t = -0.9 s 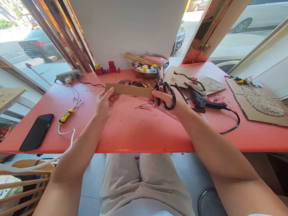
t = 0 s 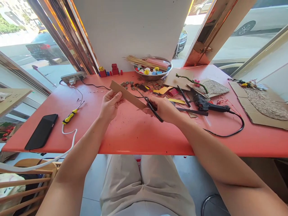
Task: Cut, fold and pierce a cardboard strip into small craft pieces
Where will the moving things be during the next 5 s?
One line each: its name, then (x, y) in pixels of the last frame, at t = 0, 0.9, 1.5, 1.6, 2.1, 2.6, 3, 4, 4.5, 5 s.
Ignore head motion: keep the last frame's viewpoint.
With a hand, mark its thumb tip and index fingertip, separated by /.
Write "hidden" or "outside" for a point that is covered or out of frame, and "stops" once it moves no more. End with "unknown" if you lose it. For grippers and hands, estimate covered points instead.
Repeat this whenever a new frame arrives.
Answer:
brown cardboard strip: (131, 98) (133, 100) (133, 101) (133, 101) (133, 101) (133, 102) (136, 103) (138, 104) (132, 121) (134, 127)
black-handled scissors: (150, 104) (145, 107) (143, 107) (143, 107) (143, 106) (143, 107) (154, 99) (163, 104) (178, 115) hidden
left hand: (124, 91)/(119, 91) (133, 100)/(129, 97) (132, 100)/(128, 97) (132, 100)/(128, 97) (133, 100)/(128, 97) (135, 102)/(130, 97) (130, 95)/(125, 94) (123, 99)/(118, 98) (113, 120)/(112, 118) (116, 126)/(120, 124)
right hand: (141, 111)/(149, 109) (140, 111)/(146, 107) (140, 110)/(145, 108) (138, 110)/(145, 108) (142, 108)/(146, 107) (141, 107)/(146, 107) (138, 104)/(149, 107) (152, 106)/(156, 104) (186, 118)/(179, 116) unknown

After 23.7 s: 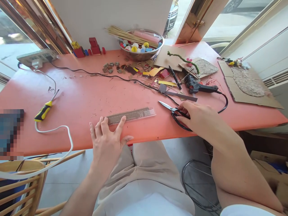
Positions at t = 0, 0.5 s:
right hand: (175, 113)/(175, 113) (177, 74)/(176, 73)

